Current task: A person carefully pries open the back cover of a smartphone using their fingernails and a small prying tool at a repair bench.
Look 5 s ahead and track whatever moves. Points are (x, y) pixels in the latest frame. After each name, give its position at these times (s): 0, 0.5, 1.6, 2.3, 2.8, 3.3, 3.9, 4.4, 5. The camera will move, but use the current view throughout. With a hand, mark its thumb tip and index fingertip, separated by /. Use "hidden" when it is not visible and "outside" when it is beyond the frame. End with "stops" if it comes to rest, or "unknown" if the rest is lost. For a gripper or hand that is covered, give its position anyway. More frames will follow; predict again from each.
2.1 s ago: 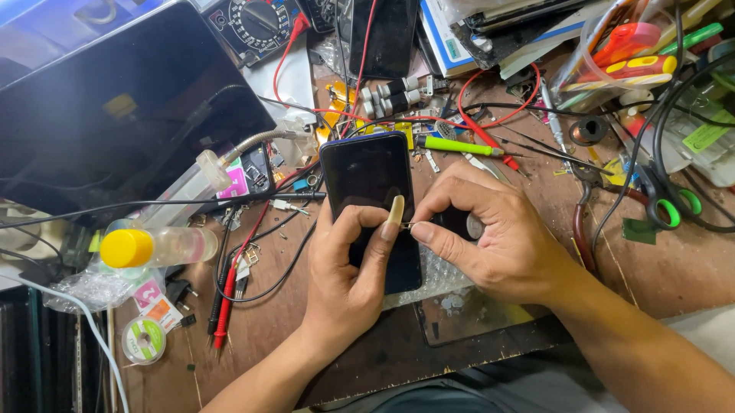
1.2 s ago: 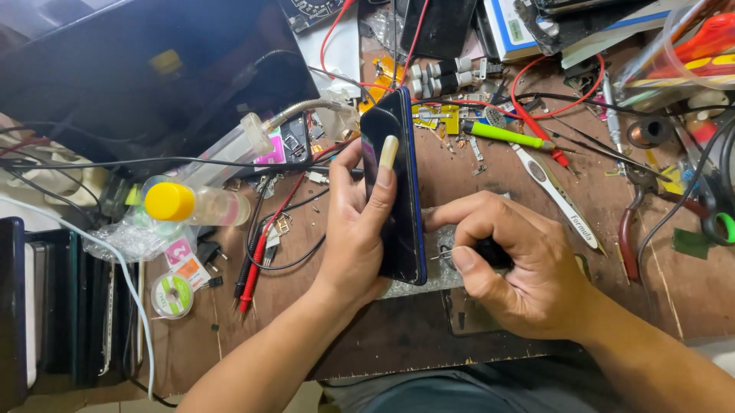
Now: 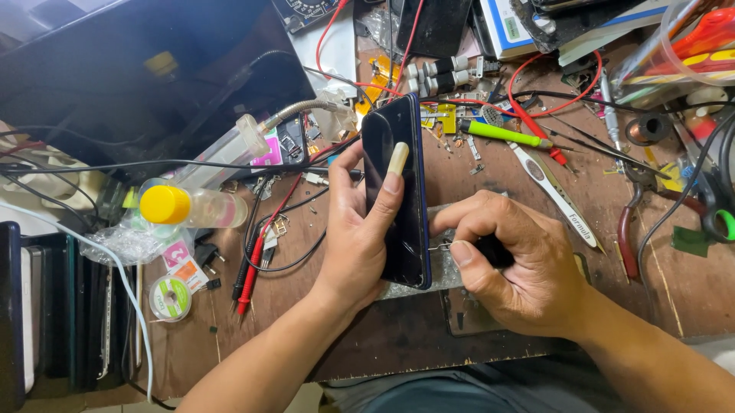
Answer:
blue-edged black smartphone: (400, 192) (389, 185) (421, 192) (423, 183) (407, 175) (409, 175) (416, 174) (416, 176) (402, 168)
black and silver folding loupe with ejector pin: (493, 250) (485, 249) (628, 180) (634, 198) (639, 215) stops
small SIM card tray: hidden hidden hidden hidden hidden hidden (473, 217) (475, 219) (485, 200)
left hand: (395, 178)/(375, 145) (394, 180)/(350, 140) (419, 206)/(372, 146) (434, 216)/(366, 145) (425, 209)/(350, 145) (427, 213)/(351, 150) (436, 213)/(364, 148) (432, 207)/(365, 140) (420, 199)/(351, 136)
right hand: (459, 246)/(461, 246) (455, 239)/(460, 240) (584, 174)/(596, 173) (523, 226)/(513, 191) (476, 226)/(459, 190) (476, 217)/(466, 212) (492, 224)/(487, 221) (479, 223)/(475, 218) (496, 193)/(479, 191)

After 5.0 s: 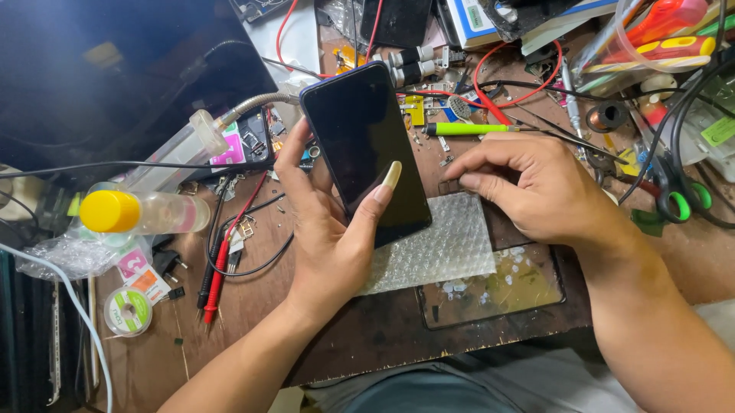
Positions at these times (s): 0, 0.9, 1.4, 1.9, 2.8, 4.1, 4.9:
blue-edged black smartphone: (366, 155) (327, 163) (327, 164) (332, 166) (404, 148) (405, 158) (406, 159)
small SIM card tray: (452, 186) (409, 176) (409, 176) (409, 176) hidden hidden hidden
left hand: (387, 186)/(312, 123) (318, 173)/(278, 142) (316, 170)/(279, 140) (322, 171)/(285, 141) (403, 130)/(378, 79) (416, 145)/(370, 78) (417, 146)/(365, 79)
right hand: (463, 178)/(446, 177) (426, 163)/(422, 152) (484, 115)/(483, 110) (492, 111)/(488, 108) (442, 223)/(425, 156) (433, 231)/(420, 163) (428, 228)/(418, 164)

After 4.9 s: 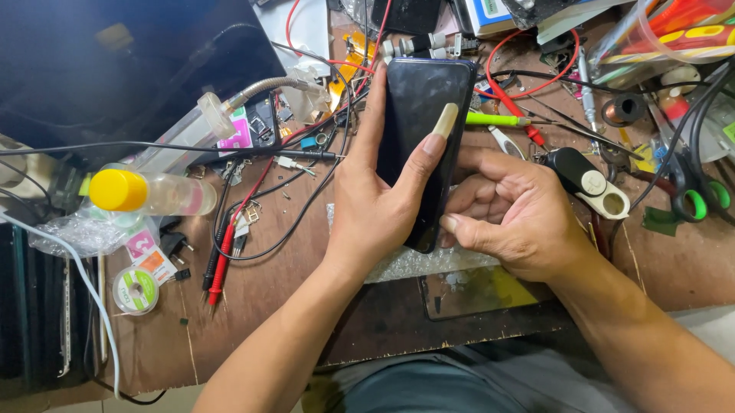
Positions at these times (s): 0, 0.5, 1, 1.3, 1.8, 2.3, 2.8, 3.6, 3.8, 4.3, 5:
blue-edged black smartphone: (421, 151) (424, 151) (401, 135) (384, 128) (382, 130) (384, 130) (388, 133) (378, 131) (379, 133) (386, 120) (391, 117)
left hand: (435, 139)/(381, 66) (436, 139)/(383, 66) (406, 116)/(362, 62) (382, 106)/(341, 60) (379, 106)/(339, 61) (385, 111)/(332, 66) (394, 115)/(334, 62) (369, 112)/(328, 78) (362, 116)/(322, 87) (381, 132)/(311, 96) (384, 134)/(321, 95)
right hand: (442, 224)/(433, 157) (442, 224)/(431, 167) (441, 222)/(424, 155) (432, 232)/(421, 161) (429, 232)/(424, 163) (434, 227)/(422, 169) (437, 233)/(428, 175) (444, 226)/(428, 163) (445, 217)/(430, 164) (456, 209)/(455, 153) (430, 217)/(461, 146)

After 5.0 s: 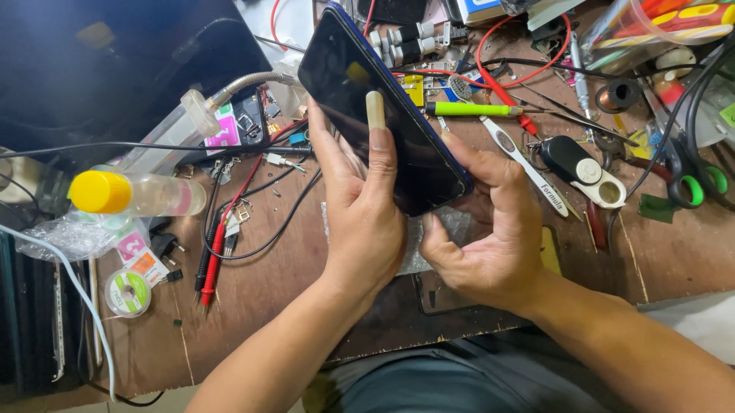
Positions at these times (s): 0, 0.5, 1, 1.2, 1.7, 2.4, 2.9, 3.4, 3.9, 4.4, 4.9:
blue-edged black smartphone: (386, 115) (387, 152) (355, 161) (355, 164) (344, 164) (365, 181) (383, 196) (391, 201) (473, 123) (444, 193) (425, 195)
left hand: (378, 132)/(313, 94) (277, 107)/(306, 79) (254, 134)/(283, 89) (253, 142)/(278, 96) (244, 166)/(257, 108) (312, 225)/(266, 169) (362, 260)/(283, 218) (385, 277)/(299, 242) (379, 139)/(414, 80) (437, 154)/(443, 142) (424, 151)/(428, 149)
right hand: (429, 215)/(459, 143) (481, 201)/(445, 120) (444, 216)/(426, 165) (442, 222)/(424, 164) (462, 205)/(436, 130) (493, 170)/(466, 115) (509, 167)/(493, 118) (508, 165)/(497, 117) (589, 106)/(593, 56) (524, 142)/(502, 109) (508, 170)/(488, 131)

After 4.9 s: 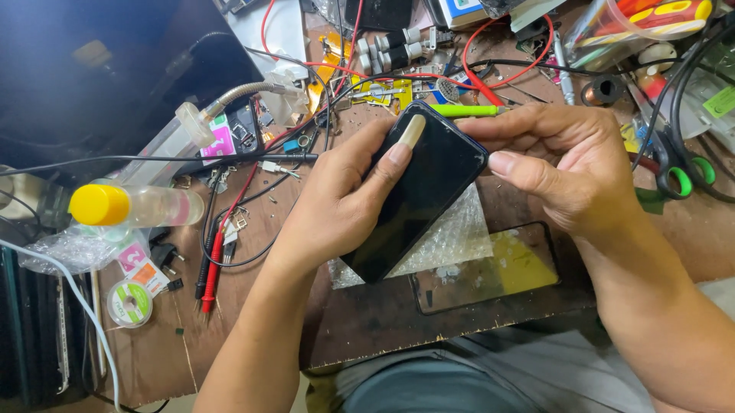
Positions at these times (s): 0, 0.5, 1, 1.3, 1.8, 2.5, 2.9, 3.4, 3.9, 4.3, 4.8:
blue-edged black smartphone: (411, 190) (403, 192) (403, 194) (418, 189) (426, 180) (424, 175) (406, 160) (361, 142) (345, 138) (342, 133) (388, 117)
left hand: (406, 147)/(412, 146) (405, 155)/(417, 128) (407, 158)/(420, 129) (409, 150)/(417, 131) (407, 144)/(408, 139) (401, 138)/(404, 127) (377, 120)/(392, 101) (316, 106)/(344, 119) (290, 113)/(316, 113) (272, 120)/(267, 95) (338, 113)/(353, 96)
right hand: (490, 163)/(470, 126) (487, 177)/(466, 138) (481, 184)/(449, 132) (489, 161)/(475, 126) (478, 165)/(475, 111) (463, 175)/(460, 96) (433, 207)/(443, 139) (416, 240)/(407, 197) (421, 233)/(400, 179) (448, 187)/(422, 172) (439, 180)/(447, 144)

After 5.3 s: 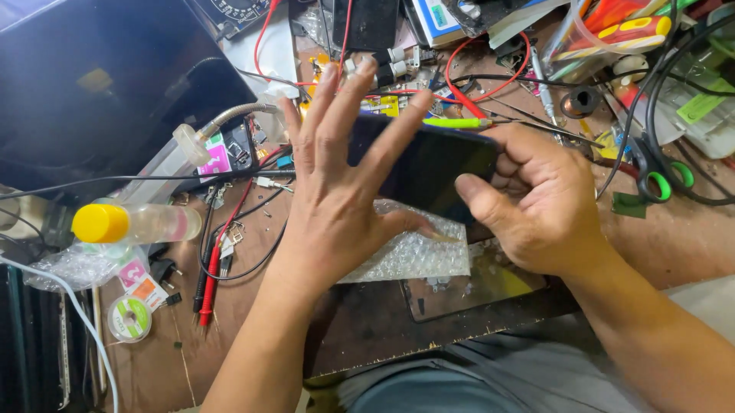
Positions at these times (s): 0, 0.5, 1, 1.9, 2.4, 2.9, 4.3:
blue-edged black smartphone: (408, 164) (385, 179) (388, 182) (389, 184) (387, 183) (392, 179) (378, 154)
left hand: (452, 223)/(407, 103) (382, 185)/(397, 123) (381, 191)/(404, 130) (362, 204)/(401, 138) (366, 202)/(398, 135) (369, 197)/(401, 127) (374, 177)/(357, 111)
right hand: (462, 181)/(457, 148) (478, 181)/(455, 154) (479, 174)/(457, 159) (481, 182)/(457, 169) (469, 182)/(455, 167) (470, 186)/(463, 158) (462, 186)/(453, 126)

